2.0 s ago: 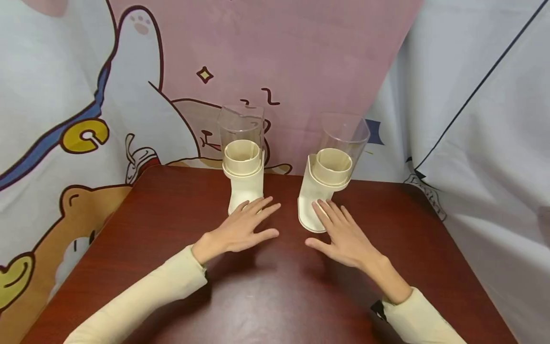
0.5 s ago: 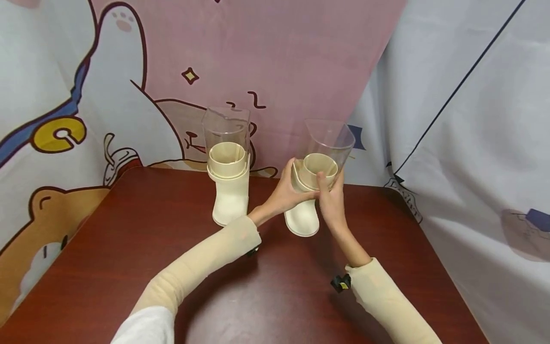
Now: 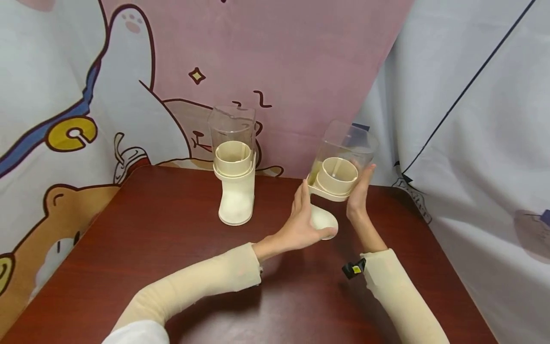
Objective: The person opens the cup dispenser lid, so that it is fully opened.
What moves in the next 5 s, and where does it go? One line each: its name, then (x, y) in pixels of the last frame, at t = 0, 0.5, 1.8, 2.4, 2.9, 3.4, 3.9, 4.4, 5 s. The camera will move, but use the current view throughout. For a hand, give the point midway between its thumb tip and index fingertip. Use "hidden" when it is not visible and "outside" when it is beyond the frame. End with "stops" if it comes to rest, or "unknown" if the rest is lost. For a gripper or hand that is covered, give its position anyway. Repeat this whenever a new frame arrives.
cream cup dispenser base: (328, 192) (326, 194) (310, 235) (308, 244) stops
clear plastic dispenser cover: (344, 158) (346, 158) (328, 198) (325, 203) (328, 202) (328, 202) (326, 200) (331, 201) (378, 187)
left hand: (326, 203) (321, 183) (310, 223) (308, 238) stops
right hand: (369, 162) (375, 160) (333, 219) (350, 195) (347, 191) (348, 192) (346, 191) (353, 197) (422, 176)

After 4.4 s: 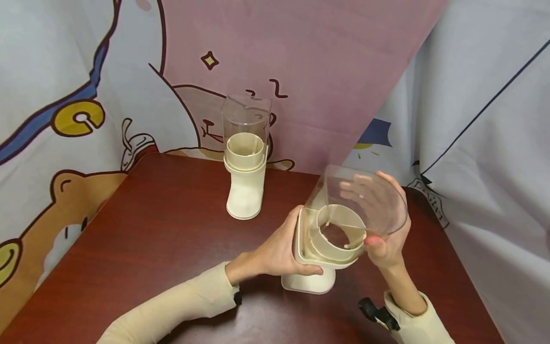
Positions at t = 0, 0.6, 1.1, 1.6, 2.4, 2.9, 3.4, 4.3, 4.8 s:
clear plastic dispenser cover: (355, 207) (411, 196) (424, 191) (406, 209) (404, 207) (414, 209) stops
left hand: (323, 240) (324, 242) (325, 242) (323, 242) (324, 242) (321, 251) (323, 260) (305, 216) (322, 212)
right hand: (380, 204) (463, 186) (464, 175) (430, 196) (425, 201) (379, 200) unknown

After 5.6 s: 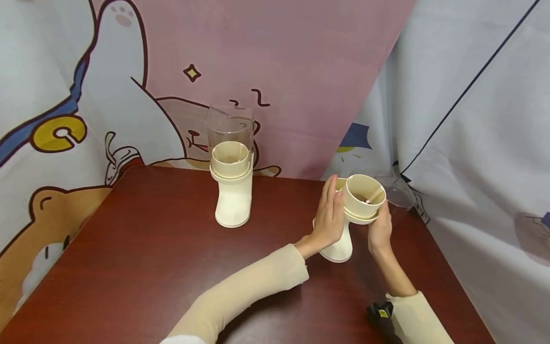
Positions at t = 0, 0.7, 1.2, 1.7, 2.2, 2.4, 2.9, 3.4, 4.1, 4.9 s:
cream cup dispenser base: (353, 215) (357, 195) (355, 194) (350, 192) stops
cream cup dispenser base: (232, 180) (232, 180) (232, 180) (232, 180) (232, 180) (232, 180) (232, 180) (237, 184) (239, 184) (242, 189)
clear plastic dispenser cover: (230, 137) (230, 137) (230, 137) (230, 137) (230, 137) (230, 137) (230, 137) (231, 143) (237, 143) (244, 149)
left hand: (345, 185) (351, 167) (344, 165) (308, 194) (257, 208) (236, 205) (203, 170) (221, 172) (219, 161) (237, 168)
right hand: (384, 194) (386, 176) (388, 176) (373, 211) (339, 203) (326, 195) (278, 165) (265, 161) (267, 163) (253, 170)

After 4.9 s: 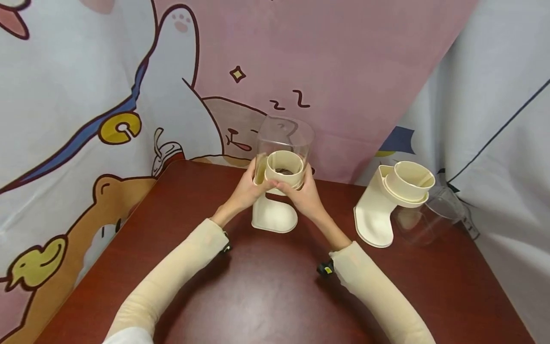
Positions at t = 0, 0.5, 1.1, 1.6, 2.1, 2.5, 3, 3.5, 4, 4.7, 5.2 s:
cream cup dispenser base: (278, 188) (275, 222) (274, 244) stops
clear plastic dispenser cover: (284, 149) (283, 179) (279, 199) (279, 195) (279, 196) (279, 191) (299, 181) (332, 156) (332, 176) (319, 189) (319, 192)
left hand: (275, 167) (271, 203) (270, 231) stops
right hand: (291, 169) (291, 208) (296, 195) (298, 193) (300, 193) (300, 189) (336, 165) (363, 142) (343, 169) (327, 188) (331, 185)

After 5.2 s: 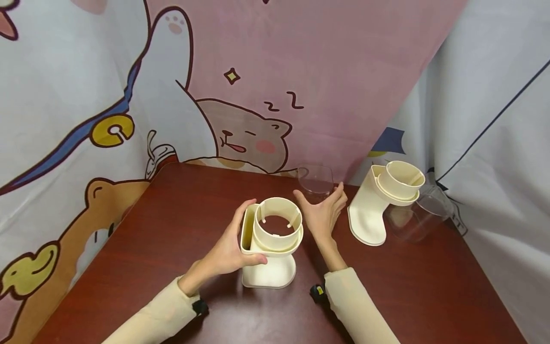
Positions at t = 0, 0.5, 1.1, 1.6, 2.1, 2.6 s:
cream cup dispenser base: (272, 242) (273, 241) (264, 240) (260, 244) (253, 224) hidden
left hand: (267, 230) (259, 245) (247, 221) (235, 205) (236, 185) unknown
right hand: (325, 185) (296, 206) (284, 219) (290, 219) (280, 192) unknown

